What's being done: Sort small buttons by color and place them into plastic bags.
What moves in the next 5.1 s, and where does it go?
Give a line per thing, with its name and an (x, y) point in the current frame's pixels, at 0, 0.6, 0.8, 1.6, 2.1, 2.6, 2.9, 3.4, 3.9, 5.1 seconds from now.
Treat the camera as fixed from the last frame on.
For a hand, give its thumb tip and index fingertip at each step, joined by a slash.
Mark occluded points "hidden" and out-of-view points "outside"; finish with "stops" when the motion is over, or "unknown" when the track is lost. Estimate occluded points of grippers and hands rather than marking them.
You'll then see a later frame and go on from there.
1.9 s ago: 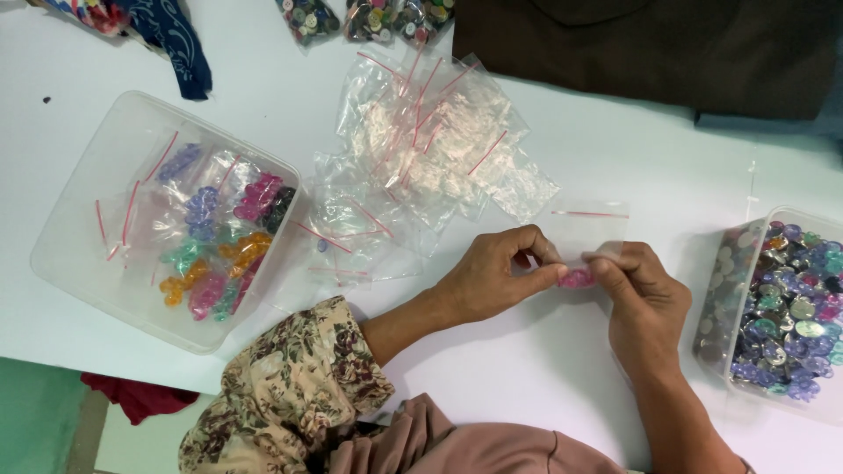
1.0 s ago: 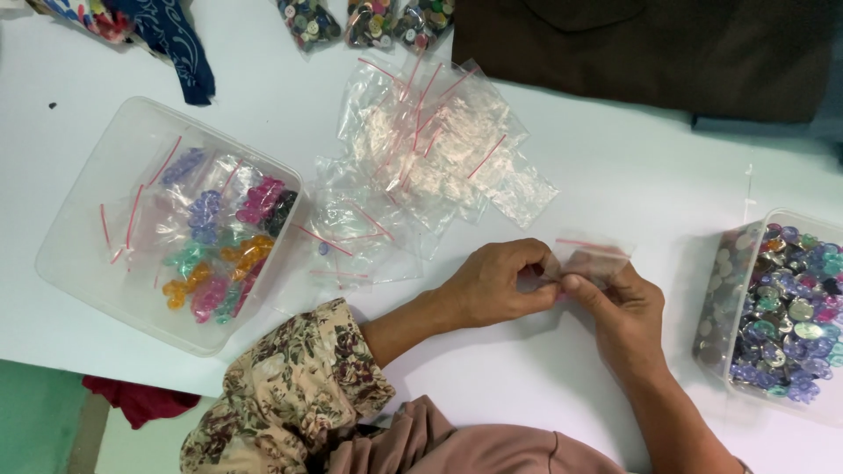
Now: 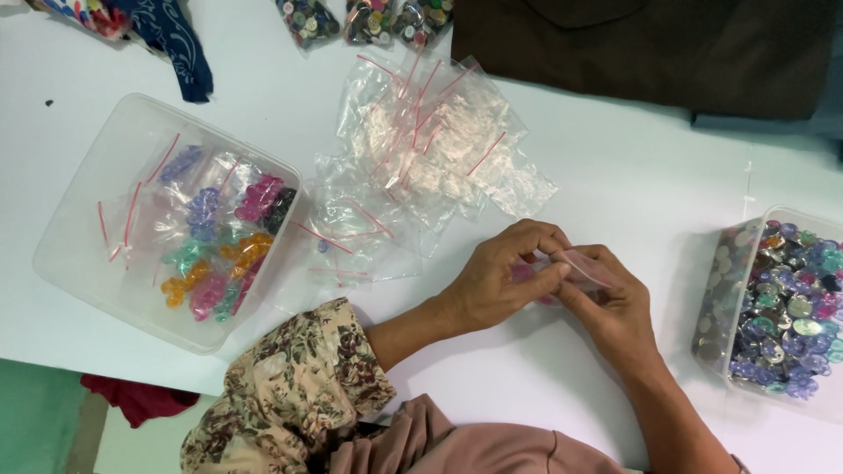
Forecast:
zip bag of pink buttons: (562, 276) (558, 280) (556, 281) (567, 283) (564, 281) (557, 277) (546, 265) (245, 254) (131, 192) (179, 184)
left hand: (565, 272)/(563, 263) (560, 277)/(555, 270) (569, 289)/(564, 267) (561, 269)/(556, 266) (563, 267)/(552, 270) (553, 251)/(550, 246) (541, 235)/(536, 231) (134, 245)/(129, 242) (78, 212)/(69, 206) (585, 355)/(590, 342)
right hand: (546, 284)/(551, 268) (593, 268)/(588, 260) (585, 277)/(581, 269) (602, 276)/(607, 270) (608, 271)/(610, 269) (528, 286)/(526, 283) (519, 278)/(520, 275) (285, 265)/(284, 261) (153, 149)/(125, 159) (631, 375)/(614, 351)

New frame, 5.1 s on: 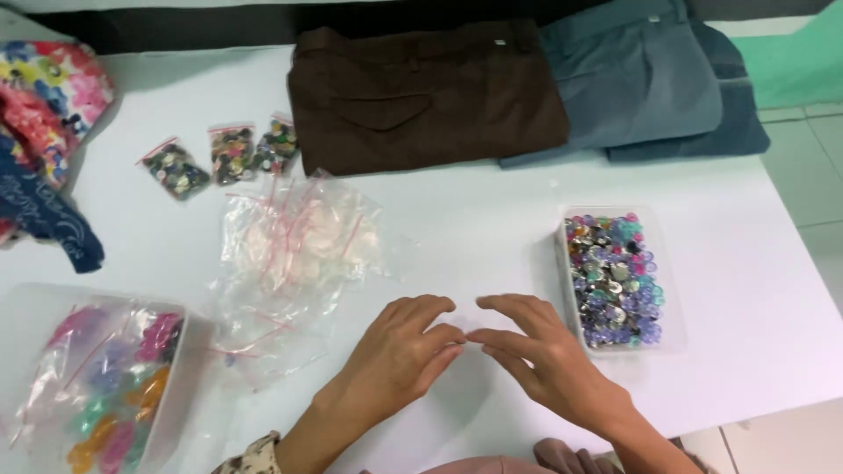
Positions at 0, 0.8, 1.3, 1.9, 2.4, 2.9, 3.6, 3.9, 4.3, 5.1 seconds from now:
silver button: hidden hidden hidden (604, 280) (565, 295) (470, 305) (448, 300) stops
silver button: hidden hidden hidden (608, 285) (568, 297) (480, 305) (460, 290) stops
left hand: (457, 349)/(458, 337) (576, 270)/(580, 264) (582, 266)/(582, 264) (610, 275)/(608, 277) (569, 291)/(567, 292) (464, 299)/(473, 308) (577, 269)/(584, 262) (589, 255)/(591, 256) (585, 253)/(588, 252) (533, 286)/(539, 279)
right hand: (488, 349)/(468, 335) (621, 281)/(610, 266) (646, 293)/(635, 269) (633, 290)/(626, 270) (585, 306)/(585, 278) (491, 315)/(479, 279) (615, 277)/(609, 257) (621, 273)/(619, 259) (613, 273)/(613, 261) (570, 296)/(562, 283)

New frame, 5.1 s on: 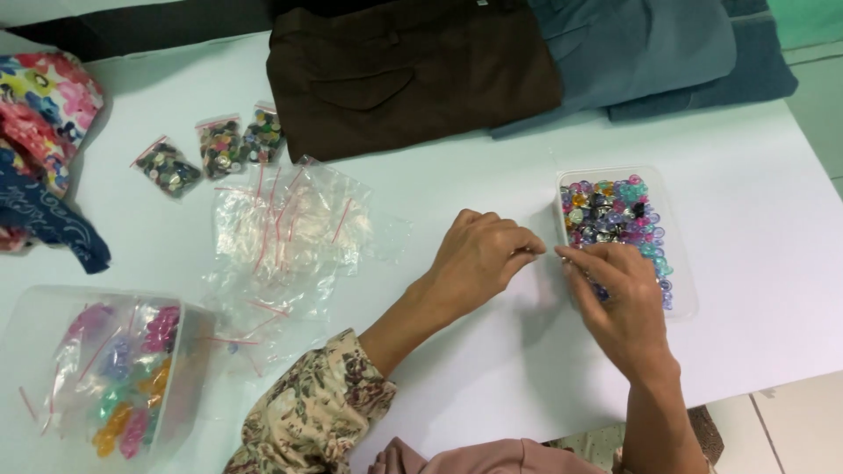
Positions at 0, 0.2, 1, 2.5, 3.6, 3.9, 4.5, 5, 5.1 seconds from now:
silver button: (561, 254) (493, 279) (475, 289) stops
silver button: (537, 252) (474, 273) (459, 287) stops
silver button: hidden hidden hidden hidden hidden hidden (625, 245) (514, 303) (491, 311)
left hand: (530, 257)/(537, 250) (472, 280)/(477, 274) (582, 256)/(606, 256) (489, 287)/(487, 290) (598, 240)/(596, 246) (600, 235)/(592, 239) (609, 234)/(605, 241) (492, 297)/(496, 302) (474, 306)/(477, 309)
right hand: (570, 267)/(562, 253) (500, 290)/(494, 274) (639, 269)/(635, 252) (505, 296)/(505, 287) (629, 254)/(631, 239) (624, 244)/(628, 242) (633, 242)/(631, 244) (522, 308)/(523, 295) (500, 313)/(500, 305)

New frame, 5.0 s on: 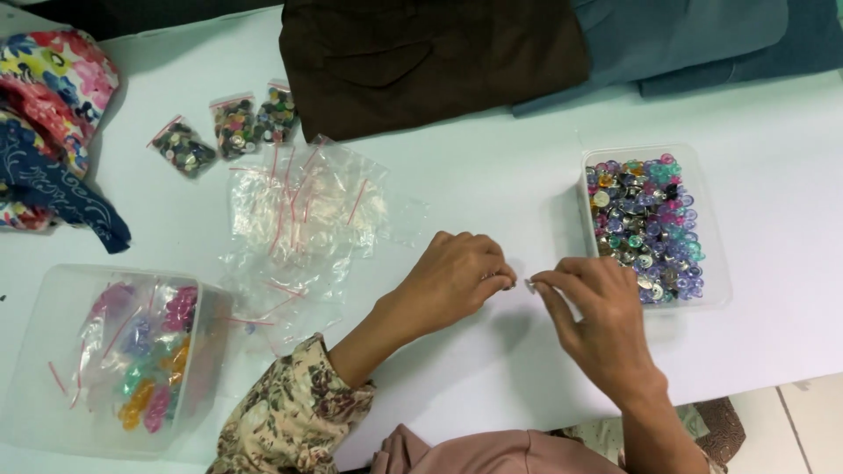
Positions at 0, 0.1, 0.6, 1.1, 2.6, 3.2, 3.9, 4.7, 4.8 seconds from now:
clear zip bag with red seal: (404, 220) (404, 220) (404, 220) (404, 220) (404, 220) (404, 220) (404, 220) (399, 220) (387, 220)
silver button: (506, 282) hidden hidden hidden hidden hidden (476, 305) stops
silver button: (531, 284) (508, 292) hidden hidden hidden hidden (496, 307) stops
silver button: hidden hidden hidden hidden hidden hidden (526, 213) (453, 238) (453, 238)
silver button: hidden hidden hidden hidden hidden hidden (614, 212) (456, 223) (455, 224)
left hand: (508, 278)/(513, 283) (490, 287)/(492, 291) (524, 290)/(532, 280) (613, 230)/(612, 239) (606, 195)/(626, 197) (623, 182)/(628, 182) (515, 214)/(520, 206) (392, 232)/(393, 221) (362, 223)/(367, 214)
right hand: (539, 289)/(541, 276) (516, 294)/(516, 286) (547, 309)/(545, 294) (643, 262)/(638, 242) (671, 218)/(669, 202) (666, 190)/(660, 189) (626, 214)/(617, 202) (453, 224)/(452, 219) (433, 210)/(433, 203)

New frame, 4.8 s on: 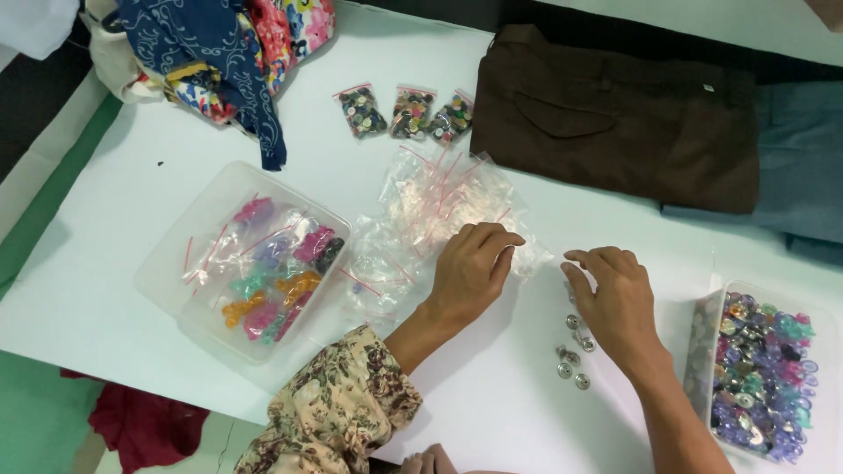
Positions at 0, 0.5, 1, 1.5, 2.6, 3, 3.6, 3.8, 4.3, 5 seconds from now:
clear zip bag with red seal: (528, 255) (553, 235) (548, 272) (561, 280) (540, 296) (534, 284) stops
silver button: (570, 298) (570, 298) (570, 298) (570, 298) (570, 298) (570, 298) (575, 295) (572, 286) (567, 279) (520, 279)
left hand: (509, 248)/(518, 243) (545, 276)/(542, 306) (524, 251)/(529, 251) (545, 281)/(542, 276) (561, 312)/(560, 269) (556, 301)/(552, 257) stops
right hand: (570, 265)/(571, 259) (566, 268)/(569, 272) (566, 290)/(571, 273) (566, 289)/(580, 267) (561, 302)/(559, 296) (588, 291)/(593, 282) (583, 302)/(571, 300) (575, 290)/(571, 280) (570, 291)/(567, 269) (569, 312)/(569, 310)

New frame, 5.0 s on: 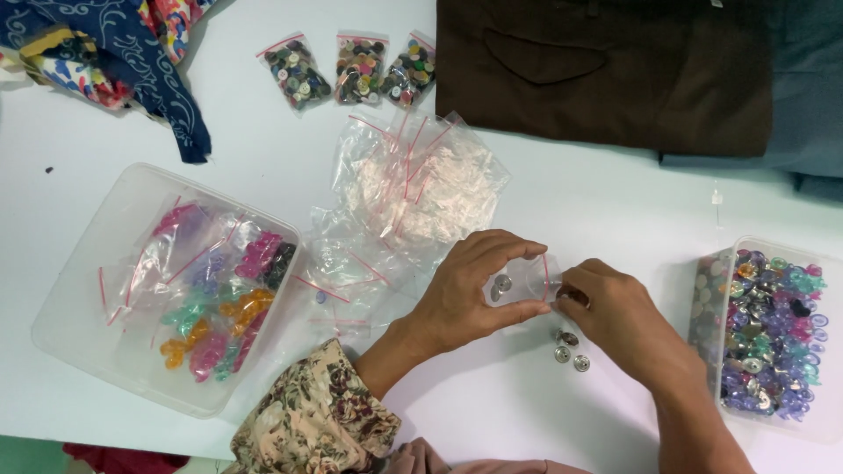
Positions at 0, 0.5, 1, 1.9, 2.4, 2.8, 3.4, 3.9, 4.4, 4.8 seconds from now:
clear zip bag with red seal: (522, 282) (524, 284) (529, 293) (533, 295) (532, 297) (536, 300) (543, 307) (553, 288) (556, 300) (561, 320)
silver button: (588, 326) (588, 326) (588, 326) (589, 324) (571, 319) hidden hidden hidden hidden hidden
silver button: (569, 338) (569, 338) (569, 338) (569, 338) (569, 338) (569, 338) (569, 338) (573, 351) (589, 348) (599, 331)
left hand: (545, 311)/(540, 254) (546, 309)/(543, 250) (555, 325)/(553, 264) (556, 327)/(551, 268) (557, 326)/(552, 267) (559, 330)/(557, 273) (561, 339)/(564, 278) (556, 321)/(558, 250) (564, 337)/(569, 263) (574, 360)/(583, 291)
right hand: (560, 302)/(559, 297) (555, 306)/(557, 298) (582, 300)/(574, 285) (587, 339)/(579, 308) (573, 332)/(567, 312) (589, 329)/(581, 307) (602, 331)/(607, 316) (567, 359)/(567, 339) (586, 357)/(586, 337) (595, 335)/(606, 322)

